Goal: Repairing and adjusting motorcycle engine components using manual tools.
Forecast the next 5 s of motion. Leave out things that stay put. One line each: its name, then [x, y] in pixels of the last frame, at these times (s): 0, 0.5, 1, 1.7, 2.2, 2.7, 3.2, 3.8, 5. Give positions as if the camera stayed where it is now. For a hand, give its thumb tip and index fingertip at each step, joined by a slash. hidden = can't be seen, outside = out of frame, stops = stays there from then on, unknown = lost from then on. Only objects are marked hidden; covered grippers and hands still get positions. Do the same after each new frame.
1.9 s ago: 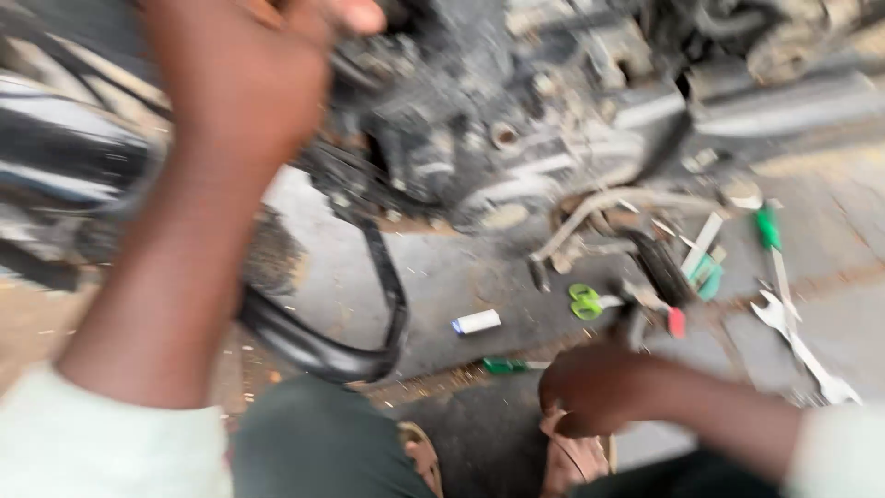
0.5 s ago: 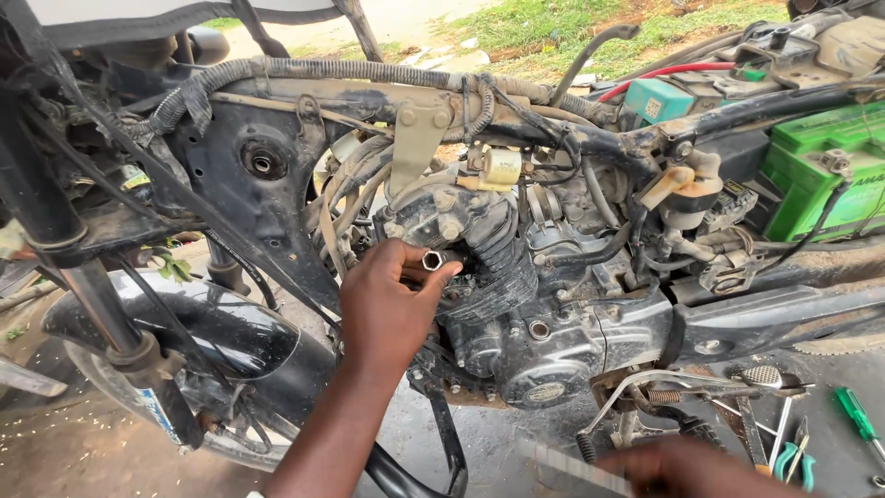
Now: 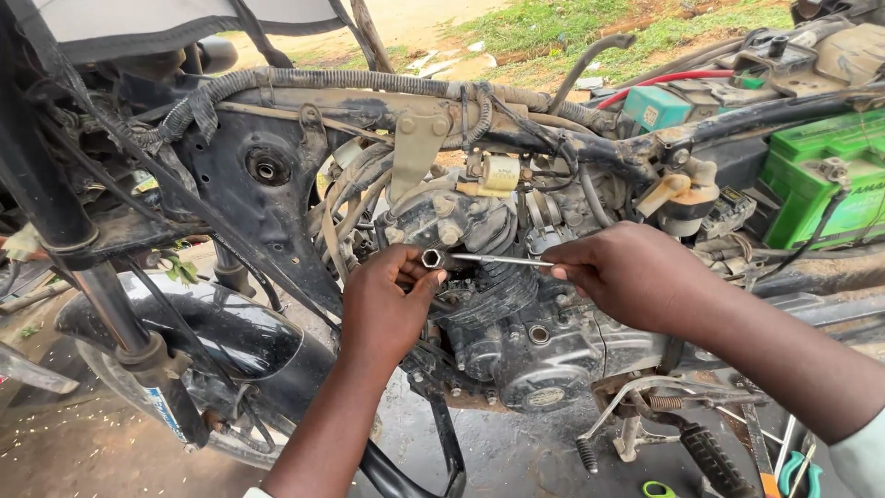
tubular spark plug socket wrench: [434, 259] [439, 260] [433, 265] [437, 267] [440, 272] [442, 268] [446, 274] [439, 271] [448, 269]
green-handled screwdriver: [546, 263] [539, 261] [530, 236] [530, 285] [443, 354] [523, 254] [459, 355] [516, 260] [531, 295]
left hand: [441, 277]/[430, 261] [440, 283]/[430, 258] [445, 276]/[433, 262] [427, 275]/[434, 250] [420, 282]/[446, 253] [450, 278]/[435, 258] [419, 279]/[442, 255] [441, 279]/[429, 257] [436, 275]/[439, 256]
right hand: [555, 278]/[541, 259] [543, 266]/[531, 256] [543, 237]/[533, 236] [531, 291]/[525, 291] [444, 368]/[426, 364] [542, 263]/[535, 269] [469, 362]/[452, 352] [528, 271]/[527, 266] [528, 298]/[519, 297]

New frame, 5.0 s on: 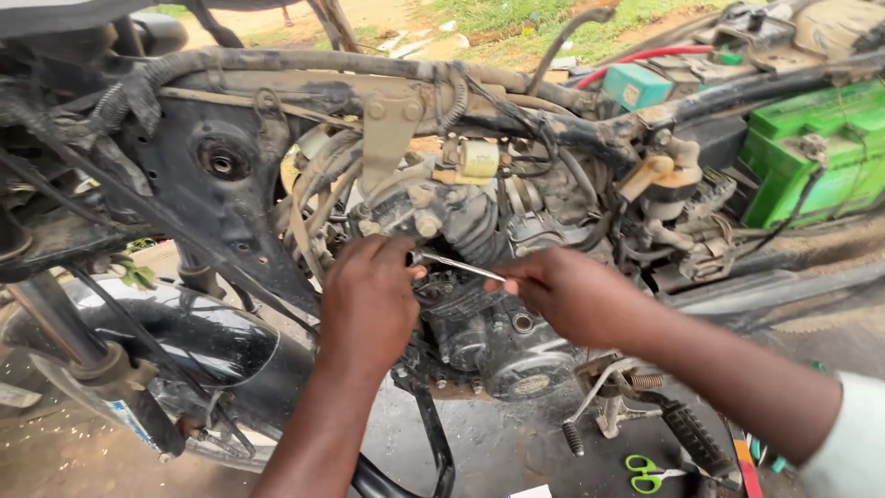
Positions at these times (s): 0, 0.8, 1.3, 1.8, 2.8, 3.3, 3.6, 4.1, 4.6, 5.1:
tubular spark plug socket wrench: [415, 257] [400, 258] [405, 259] [405, 253] [393, 258] [413, 267] [408, 259] [401, 258] [386, 260] [394, 267]
green-handled screwdriver: [502, 279] [495, 206] [510, 247] [494, 244] [474, 226] [487, 267] [483, 279] [434, 334] [468, 233] [476, 276]
left hand: [403, 264]/[405, 244] [406, 266]/[392, 246] [409, 270]/[398, 246] [400, 265]/[398, 239] [400, 264]/[388, 246] [411, 275]/[415, 249] [399, 269]/[409, 246] [372, 280]/[399, 243] [403, 262]/[378, 249] [406, 278]/[393, 251]
right hand: [498, 283]/[489, 282] [503, 215]/[497, 224] [517, 256]/[501, 249] [497, 255]/[494, 266] [481, 233]/[475, 234] [487, 273]/[483, 280] [486, 290]/[478, 302] [430, 344]/[413, 324] [466, 240]/[458, 229] [473, 288]/[458, 283]

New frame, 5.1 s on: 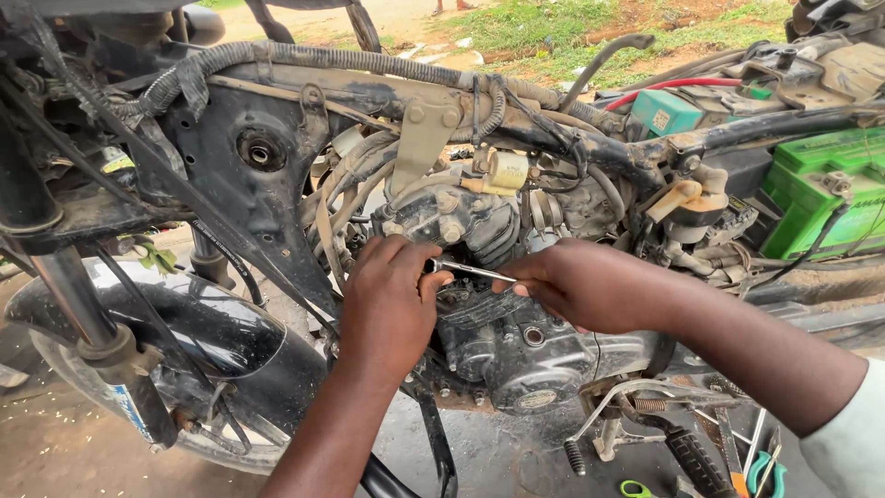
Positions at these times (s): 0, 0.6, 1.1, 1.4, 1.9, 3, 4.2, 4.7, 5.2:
green-handled screwdriver: [514, 281] [495, 303] [491, 307] [506, 256] [507, 253] [457, 346] [485, 319] [542, 251] [553, 329]
left hand: [442, 278]/[432, 250] [423, 270]/[433, 243] [425, 268]/[437, 243] [440, 268]/[420, 254] [447, 274]/[434, 253] [430, 276]/[435, 248] [436, 265]/[420, 247] [433, 278]/[431, 251] [454, 280]/[438, 253]
right hand: [512, 292]/[494, 286] [486, 320]/[466, 316] [490, 327]/[467, 314] [504, 270]/[491, 268] [523, 254]/[502, 247] [451, 358]/[440, 324] [476, 339]/[464, 291] [539, 279]/[491, 244] [547, 350]/[520, 305]

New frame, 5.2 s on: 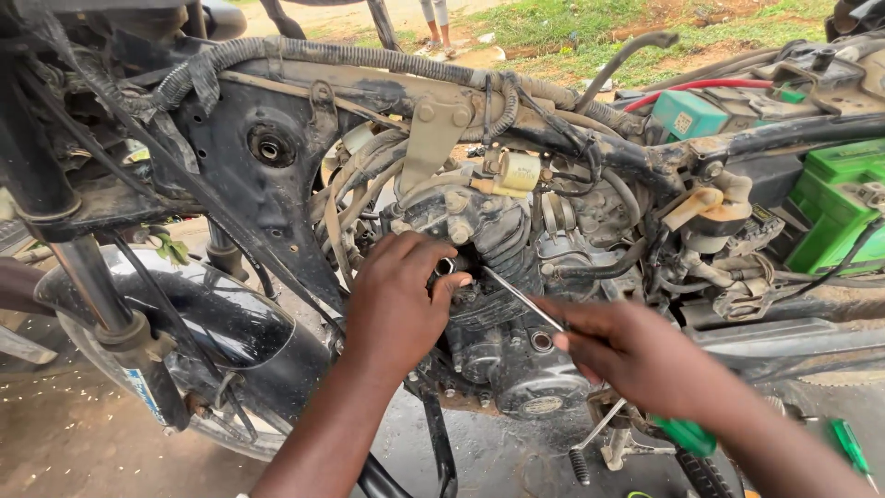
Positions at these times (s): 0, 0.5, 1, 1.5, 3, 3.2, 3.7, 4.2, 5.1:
green-handled screwdriver: [560, 329] [566, 372] [535, 297] [532, 297] [510, 297] [459, 323] [483, 309] [516, 256] [443, 329]
left hand: [461, 274]/[446, 247] [449, 274]/[456, 242] [425, 271]/[452, 248] [426, 267]/[449, 243] [429, 275]/[446, 245] [430, 278]/[454, 251] [413, 269]/[439, 235] [450, 272]/[432, 254] [430, 274]/[449, 240]
right hand: [552, 350]/[528, 303] [561, 384]/[539, 351] [537, 310]/[509, 287] [528, 306]/[505, 306] [510, 307]/[494, 307] [461, 341]/[449, 333] [483, 322]/[494, 339] [525, 262]/[521, 256] [441, 340]/[428, 346]

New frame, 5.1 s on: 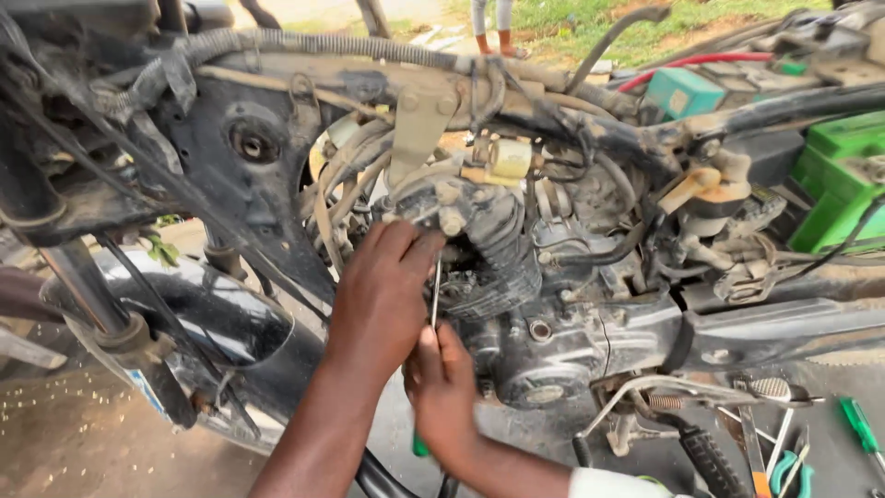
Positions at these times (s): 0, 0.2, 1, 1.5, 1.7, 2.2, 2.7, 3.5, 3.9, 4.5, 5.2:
green-handled screwdriver: [433, 326] [473, 314] [488, 299] [511, 262] [502, 283] [481, 316] [487, 289] [492, 273] [485, 290] [494, 269] [443, 335]
right hand: [432, 338]/[419, 345] [473, 336]/[454, 336] [483, 317]/[470, 311] [514, 276]/[502, 282] [494, 298]/[483, 308] [478, 337]/[461, 339] [485, 299]/[479, 310] [489, 279]/[500, 288] [480, 302]/[495, 324] [488, 275]/[523, 298] [451, 325]/[456, 359]

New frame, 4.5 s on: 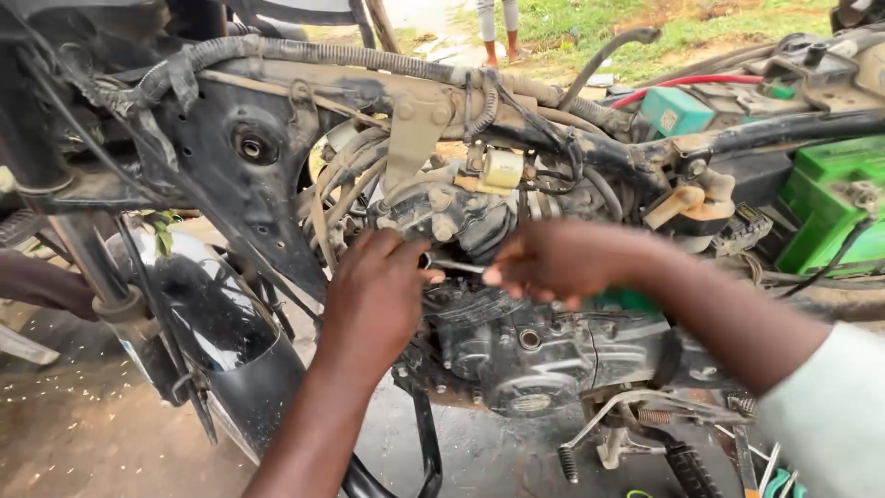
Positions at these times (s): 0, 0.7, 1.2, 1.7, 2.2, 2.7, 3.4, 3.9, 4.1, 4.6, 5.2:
tubular spark plug socket wrench: [427, 260] [430, 267] [425, 258] [417, 252] [419, 253] [420, 252] [409, 254] [431, 255] [420, 266] [412, 253] [425, 258]
green-handled screwdriver: [487, 271] [439, 336] [511, 376] [587, 419] [542, 327] [510, 331] [533, 287] [481, 344] [426, 366] [511, 282] [506, 318]
left hand: [416, 269]/[420, 243] [413, 270]/[422, 243] [398, 270]/[413, 241] [416, 268]/[416, 238] [416, 269]/[419, 241] [405, 263]/[425, 241] [413, 261]/[402, 239] [409, 268]/[422, 243] [415, 272]/[425, 252] [420, 264]/[409, 235] [413, 273]/[418, 243]
right hand: [480, 277]/[516, 300] [446, 327]/[451, 360] unknown

